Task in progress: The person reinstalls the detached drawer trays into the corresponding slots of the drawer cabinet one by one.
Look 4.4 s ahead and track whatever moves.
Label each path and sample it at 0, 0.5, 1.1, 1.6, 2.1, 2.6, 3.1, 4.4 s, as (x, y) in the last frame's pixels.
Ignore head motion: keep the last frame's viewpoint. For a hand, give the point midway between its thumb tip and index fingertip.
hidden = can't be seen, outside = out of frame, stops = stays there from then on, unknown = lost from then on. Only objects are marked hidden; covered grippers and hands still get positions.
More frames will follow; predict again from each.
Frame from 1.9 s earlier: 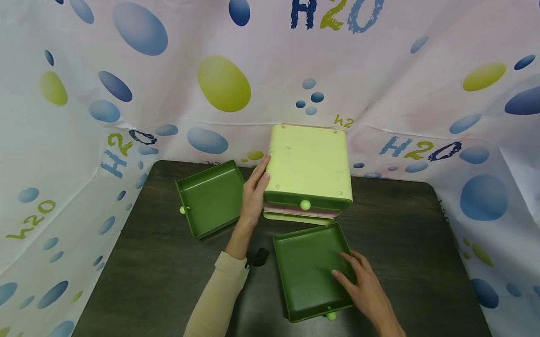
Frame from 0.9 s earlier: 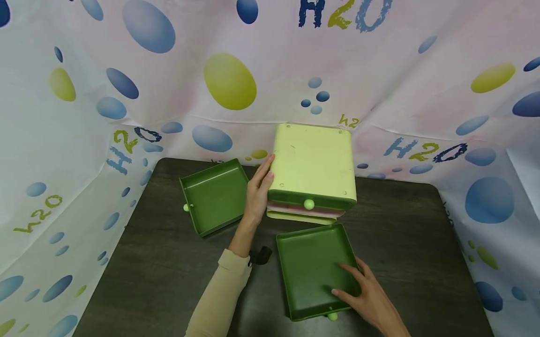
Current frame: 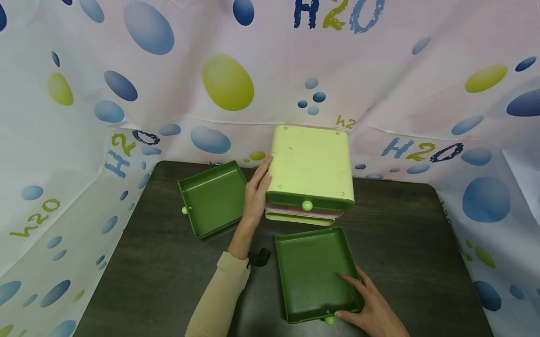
green drawer tray with knob: (317, 275) (317, 275) (314, 276) (313, 276) (310, 273) (310, 273) (310, 272) (315, 260)
right hand: (338, 293) (336, 304) (340, 312) (338, 312) (335, 311) (334, 313) (335, 312) (336, 305)

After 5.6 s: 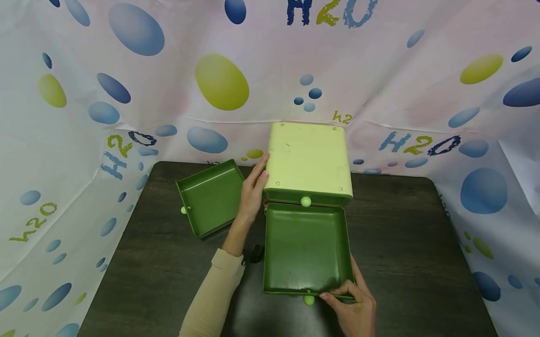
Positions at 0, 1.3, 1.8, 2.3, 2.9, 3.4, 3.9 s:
green drawer tray with knob: (307, 251) (304, 246) (303, 242) (303, 239) (302, 236) stops
right hand: (326, 295) (323, 288) (322, 281) (321, 277) (319, 271) (323, 258) (328, 244)

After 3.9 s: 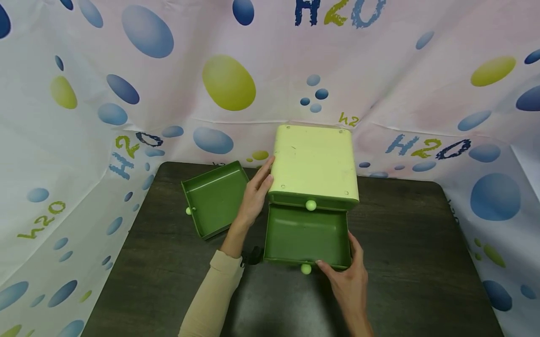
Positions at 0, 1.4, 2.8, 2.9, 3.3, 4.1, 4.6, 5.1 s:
green drawer tray with knob: (307, 237) (307, 231) (308, 226) (308, 226) (307, 222) (308, 218) (307, 216) (308, 214)
right hand: (334, 247) (333, 235) (334, 228) (335, 226) (335, 221) (332, 214) (331, 211) (331, 207)

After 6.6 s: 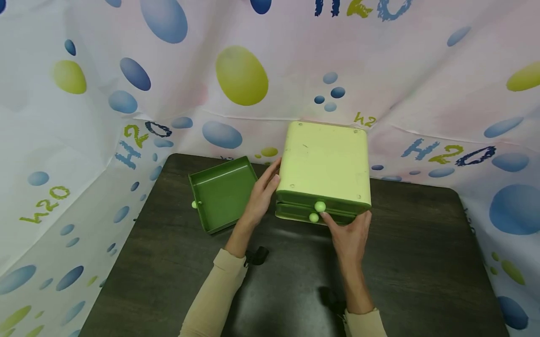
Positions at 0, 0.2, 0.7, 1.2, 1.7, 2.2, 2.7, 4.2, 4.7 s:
left hand: (279, 167) (279, 167) (279, 167) (278, 168) (276, 177) (274, 186) (266, 192) (224, 191) (199, 193)
right hand: (339, 206) (340, 205) (339, 206) (339, 204) (340, 204) (343, 210) (355, 206) (365, 193) (365, 186)

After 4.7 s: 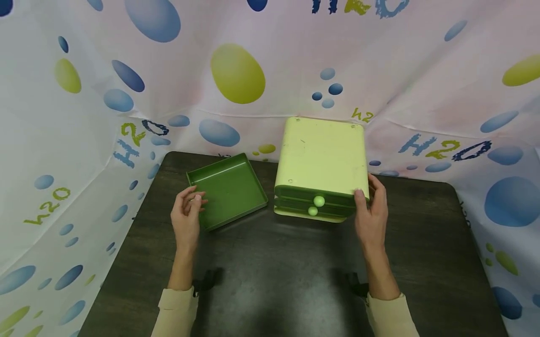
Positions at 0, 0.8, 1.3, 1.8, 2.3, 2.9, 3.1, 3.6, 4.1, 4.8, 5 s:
left hand: (197, 191) (190, 193) (189, 195) (190, 198) (192, 200) (193, 203) stops
right hand: (363, 182) (360, 174) (354, 172) (354, 171) (354, 169) (354, 156) (353, 155) (352, 149) (348, 149) unknown

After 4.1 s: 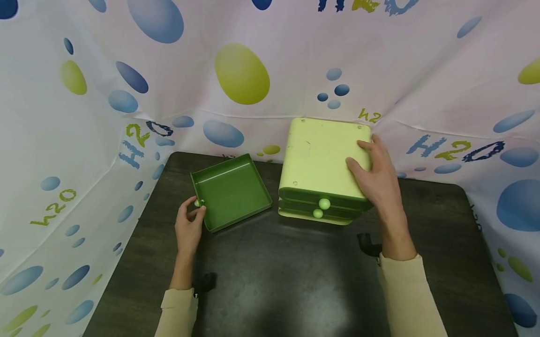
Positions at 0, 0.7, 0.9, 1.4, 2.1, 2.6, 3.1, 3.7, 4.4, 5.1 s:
green drawer tray with knob: (230, 193) (230, 193) (229, 196) (230, 203) (232, 208) (232, 210) (231, 211) (230, 217) (226, 223) (229, 230)
left hand: (198, 201) (198, 203) (199, 206) (197, 214) (198, 216) (191, 214) (190, 217) (188, 223) (184, 230) (188, 241)

